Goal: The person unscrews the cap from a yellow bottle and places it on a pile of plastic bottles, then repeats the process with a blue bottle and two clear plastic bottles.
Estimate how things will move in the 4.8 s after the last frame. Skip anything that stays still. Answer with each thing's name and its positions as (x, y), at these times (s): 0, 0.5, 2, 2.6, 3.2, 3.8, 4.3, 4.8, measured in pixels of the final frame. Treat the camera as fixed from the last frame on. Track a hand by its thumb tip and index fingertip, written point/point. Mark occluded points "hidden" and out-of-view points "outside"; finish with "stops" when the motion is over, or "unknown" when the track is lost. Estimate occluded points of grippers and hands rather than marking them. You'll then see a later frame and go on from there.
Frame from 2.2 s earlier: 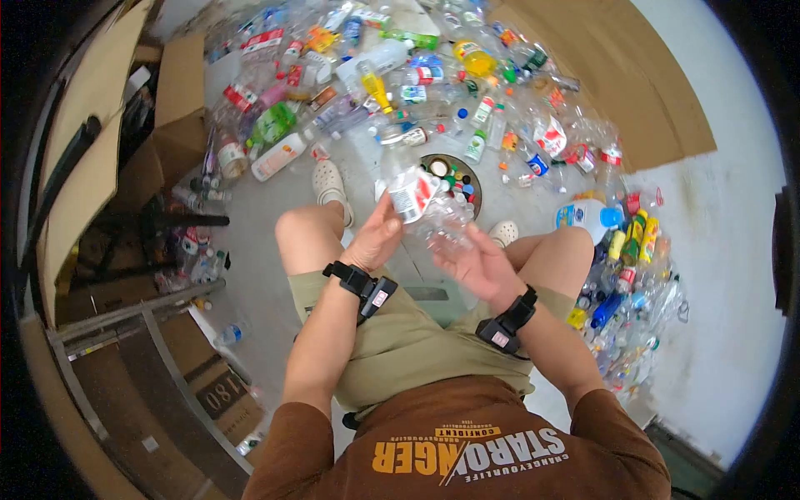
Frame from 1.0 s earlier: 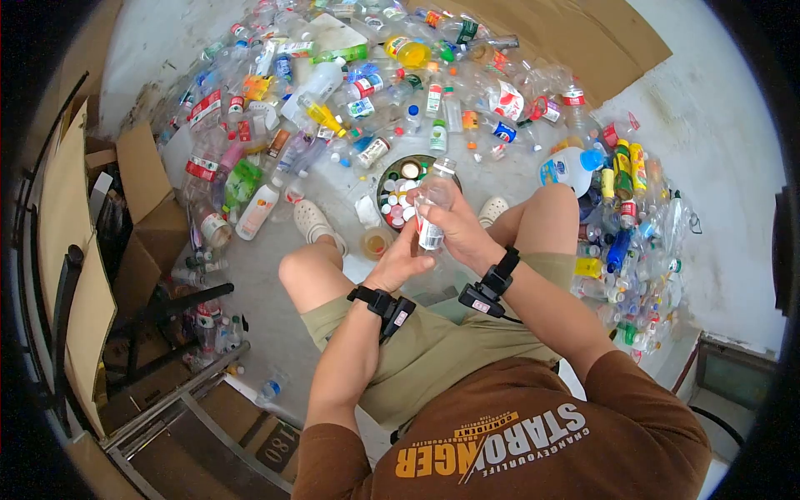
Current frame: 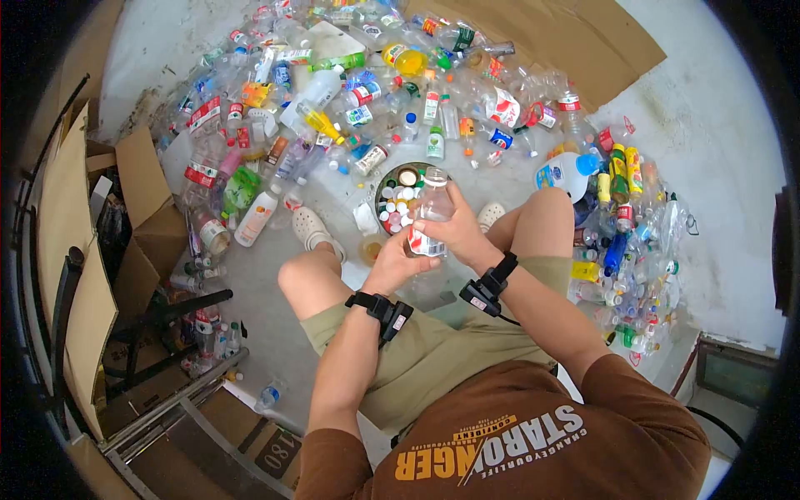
clear uncapped bottle with white and red label: (430, 216) (416, 208) (422, 204) (423, 205) (424, 219) (422, 219) (422, 219) (438, 235)
left hand: (438, 263)/(432, 231) (425, 244)/(396, 204) (429, 247)/(419, 214) (430, 250)/(419, 217) (428, 247)/(419, 222) (427, 244)/(419, 228) (428, 249)/(417, 224) (434, 260)/(422, 216)
right hand: (417, 223)/(424, 189) (414, 228)/(422, 200) (421, 229)/(420, 201) (420, 235)/(424, 203) (421, 238)/(427, 201) (420, 232)/(433, 206) (423, 235)/(432, 202) (464, 232)/(460, 211)

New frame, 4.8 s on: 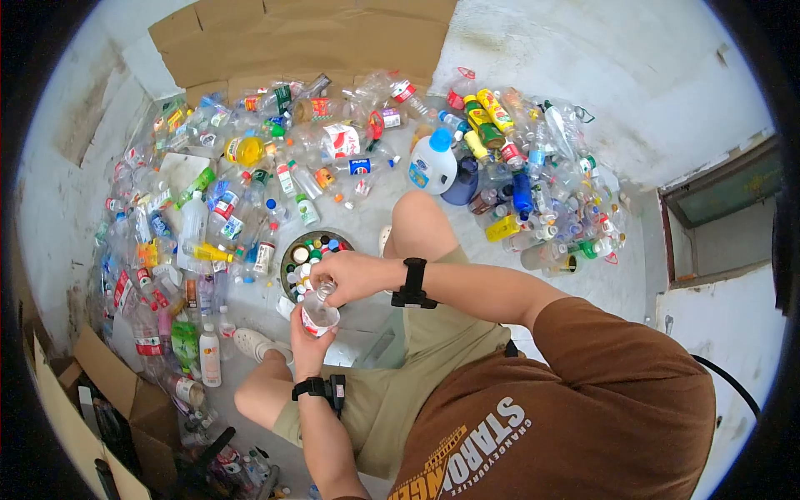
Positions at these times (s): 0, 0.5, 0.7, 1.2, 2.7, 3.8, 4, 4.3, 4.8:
clear uncapped bottle with white and red label: (319, 312) (465, 116) (545, 115) (541, 105) hidden hidden hidden hidden hidden
left hand: (334, 330)/(303, 301) (303, 323)/(285, 312) (309, 325)/(297, 316) (312, 331)/(301, 320) (258, 423)/(236, 416) (323, 441)/(316, 441) (301, 444)/(294, 446) (267, 454)/(257, 456) (244, 462)/(237, 471)
right hand: (329, 303)/(319, 285) (508, 128)/(506, 123) (560, 128)/(563, 129) (544, 117)/(553, 118) (372, 220)/(356, 229) (345, 250)/(342, 253) (341, 253)/(340, 255) (314, 259)/(318, 260) (319, 260)/(327, 261)

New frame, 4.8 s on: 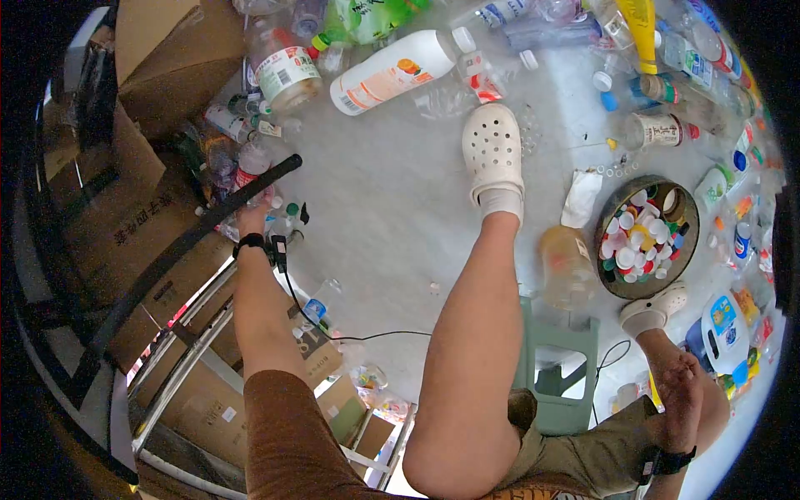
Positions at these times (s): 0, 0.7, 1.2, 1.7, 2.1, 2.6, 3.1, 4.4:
clear water bottle with red cap and red label: hidden (301, 201) (407, 245) outside outside outside (635, 496) (622, 499)
left hand: (269, 203)/(248, 199) (300, 192)/(275, 189) (421, 263)/(391, 232) outside outside outside outside outside
right hand: (691, 370)/(685, 357) (687, 364)/(679, 347) (683, 402)/(678, 379) (643, 462)/(643, 446) outside/(632, 489) outside/(621, 479) (671, 472)/(653, 466) (661, 473)/(634, 469)

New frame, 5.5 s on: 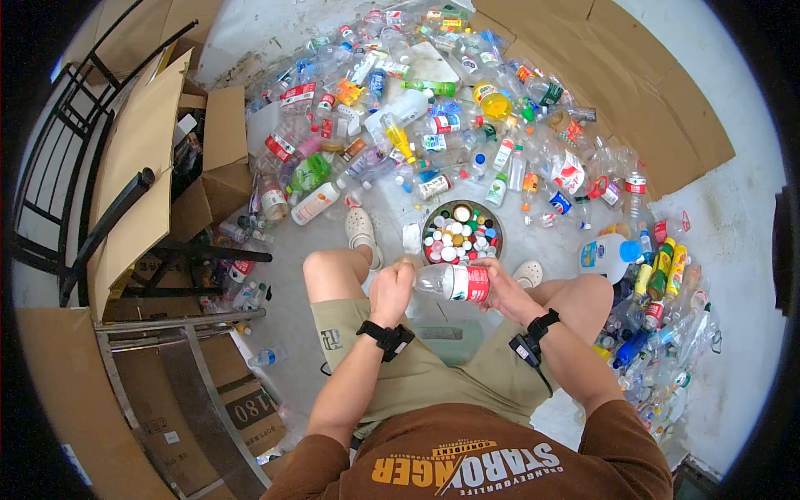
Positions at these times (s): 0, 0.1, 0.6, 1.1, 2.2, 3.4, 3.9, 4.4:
left hand: (406, 263)/(407, 281) (404, 262)/(401, 274) (387, 257)/(390, 278) (402, 261)/(397, 269) (402, 261)/(394, 266) (405, 263)/(403, 263) stops
right hand: (491, 262)/(473, 265) (494, 255)/(471, 268) (481, 287)/(472, 262) (486, 278)/(465, 271) (485, 278)/(469, 264) (489, 267)/(465, 271) (487, 273)/(466, 269) (483, 275)/(465, 263)

